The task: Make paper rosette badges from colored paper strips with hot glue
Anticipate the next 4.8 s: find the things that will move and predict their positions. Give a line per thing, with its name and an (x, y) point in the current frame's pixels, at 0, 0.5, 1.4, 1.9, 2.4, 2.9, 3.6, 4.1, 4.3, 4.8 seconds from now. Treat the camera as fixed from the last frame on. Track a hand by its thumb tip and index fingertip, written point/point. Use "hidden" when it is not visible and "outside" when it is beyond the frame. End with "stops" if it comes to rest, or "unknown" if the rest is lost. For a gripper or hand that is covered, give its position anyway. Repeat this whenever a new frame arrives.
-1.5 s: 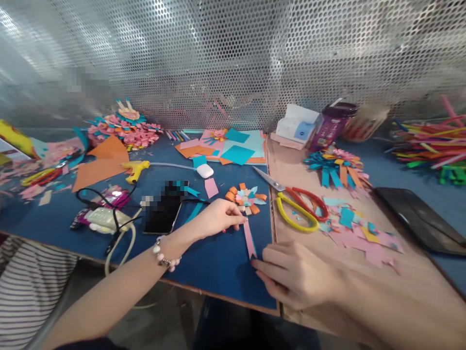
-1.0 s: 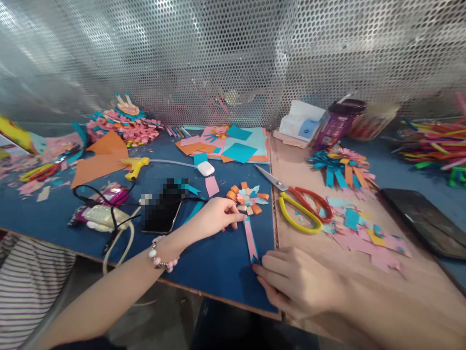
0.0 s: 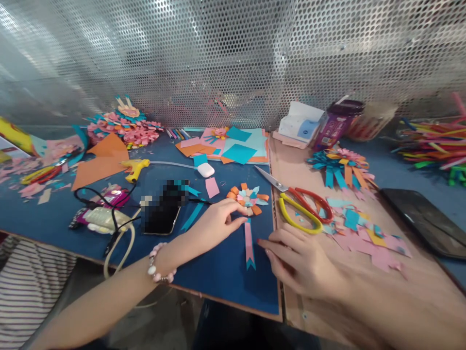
left hand: (246, 221)/(248, 217) (250, 271)/(252, 217) (248, 271)/(251, 216) (245, 270)/(253, 219) (244, 268)/(249, 216) (242, 266)/(250, 216) (242, 265)/(252, 219) (241, 265)/(250, 225) (242, 265)/(250, 227) (243, 266)/(250, 217)
right hand: (272, 250)/(258, 246) (275, 271)/(261, 268) (271, 267)/(254, 261) (267, 267)/(252, 261) (267, 244)/(251, 234) (262, 235)/(254, 235) (263, 235)/(252, 233) (262, 242)/(257, 247) (262, 241)/(257, 247) (261, 234)/(251, 231)

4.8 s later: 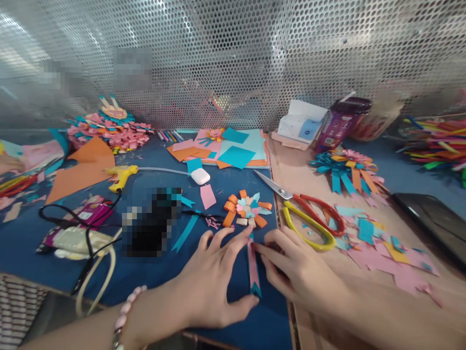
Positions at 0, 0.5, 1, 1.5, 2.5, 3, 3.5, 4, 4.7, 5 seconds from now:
left hand: (246, 295)/(252, 234) (250, 308)/(253, 239) (250, 300)/(251, 233) (248, 296)/(248, 231) (247, 297)/(249, 247) (246, 286)/(249, 243) (246, 286)/(248, 239) (246, 287)/(248, 236) (248, 287)/(258, 246) (252, 297)/(259, 246)
right hand: (266, 256)/(254, 251) (263, 256)/(251, 251) (263, 254)/(250, 245) (262, 256)/(247, 240) (271, 258)/(258, 247) (272, 263)/(258, 252) (270, 270)/(255, 251) (271, 272)/(256, 256) (272, 289)/(253, 274) (277, 311)/(252, 295)

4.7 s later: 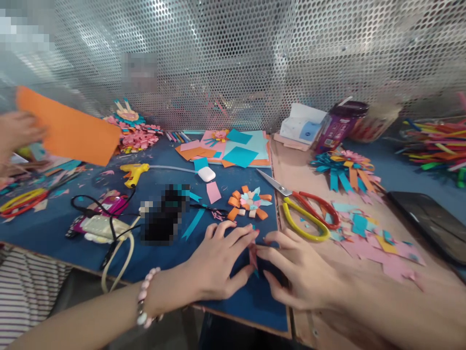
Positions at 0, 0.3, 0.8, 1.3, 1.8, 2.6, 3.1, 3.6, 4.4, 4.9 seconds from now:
left hand: (250, 269)/(259, 235) (253, 277)/(260, 235) (253, 279)/(260, 234) (254, 281)/(260, 234) (256, 287)/(259, 232) (256, 285)/(257, 224) (215, 216)/(223, 206) (165, 164)/(169, 159) (243, 254)/(253, 239) (242, 254)/(252, 241)
right hand: (270, 269)/(254, 256) (274, 287)/(253, 272) (279, 291)/(258, 279) (281, 302)/(256, 289) (280, 293)/(259, 283) (279, 289)/(257, 277) (273, 264)/(257, 260) (271, 265)/(256, 261) (267, 272)/(251, 263) (270, 258)/(258, 243)

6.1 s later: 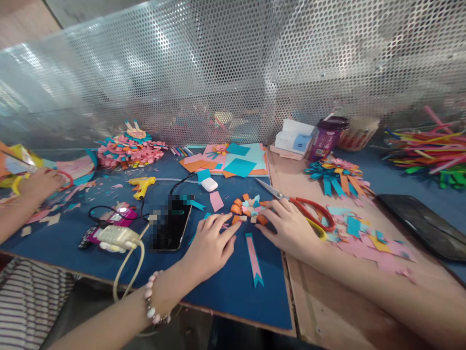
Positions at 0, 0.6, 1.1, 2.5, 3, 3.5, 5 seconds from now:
yellow hot glue gun: (142, 185) (142, 185) (142, 185) (142, 185) (142, 185) (132, 182) (290, 180)
left hand: (231, 236)/(241, 223) (229, 224)/(232, 221) (228, 223)/(235, 218) (206, 184)/(206, 181) unknown
right hand: (259, 222)/(260, 215) (263, 221)/(264, 217) (264, 217)/(265, 214) (266, 199)/(265, 203) (267, 198)/(267, 203) (267, 199)/(267, 204) (271, 194)/(274, 198)

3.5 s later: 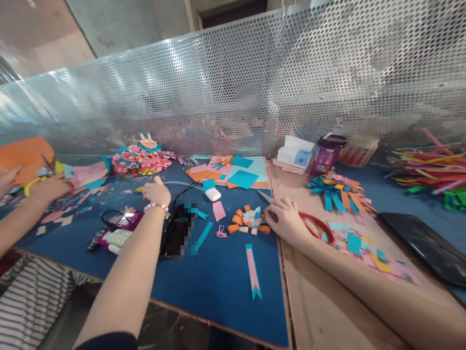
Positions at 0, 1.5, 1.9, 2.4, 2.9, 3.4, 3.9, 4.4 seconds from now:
yellow hot glue gun: (144, 190) (288, 195) (283, 204) (271, 210) (269, 214) (272, 216) stops
orange paper loop: (248, 208) (248, 208) (246, 203) (232, 194) stops
left hand: (163, 186)/(159, 182) (243, 202)/(253, 201) (242, 203)/(247, 202) (230, 199)/(232, 194) (230, 198)/(231, 195) (231, 199)/(232, 195) stops
right hand: (268, 212)/(268, 217) (271, 206)/(273, 211) (268, 213)/(266, 213) (259, 220)/(253, 219) (258, 223)/(257, 233) (259, 225)/(263, 246) (259, 226)/(267, 252) (259, 228)/(266, 250)

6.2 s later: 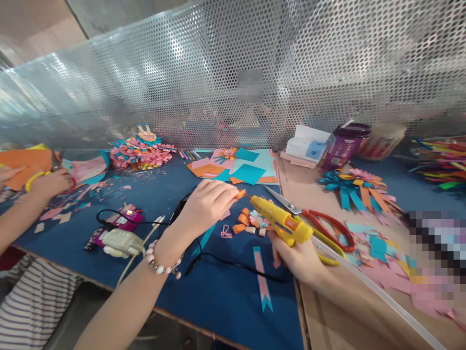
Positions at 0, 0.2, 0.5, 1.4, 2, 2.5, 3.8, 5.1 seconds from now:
yellow hot glue gun: (282, 221) (281, 220) (279, 221) (292, 187) (229, 187) (180, 186) stops
orange paper loop: (240, 194) (240, 194) (239, 193) (225, 180) (212, 173) (222, 179) (251, 227) (262, 228)
small multicolored paper flower: (258, 220) (258, 220) (258, 220) (258, 220) (258, 220) (258, 220) (259, 249) (257, 251)
left hand: (234, 199)/(239, 194) (233, 199)/(238, 194) (233, 199)/(238, 194) (221, 187)/(221, 181) (208, 185)/(205, 169) (219, 186)/(221, 178) (243, 223)/(254, 224) (246, 231)/(262, 227)
right hand: (269, 231)/(279, 261) (269, 231)/(278, 260) (268, 232)/(275, 256) (283, 193)/(278, 199) unknown

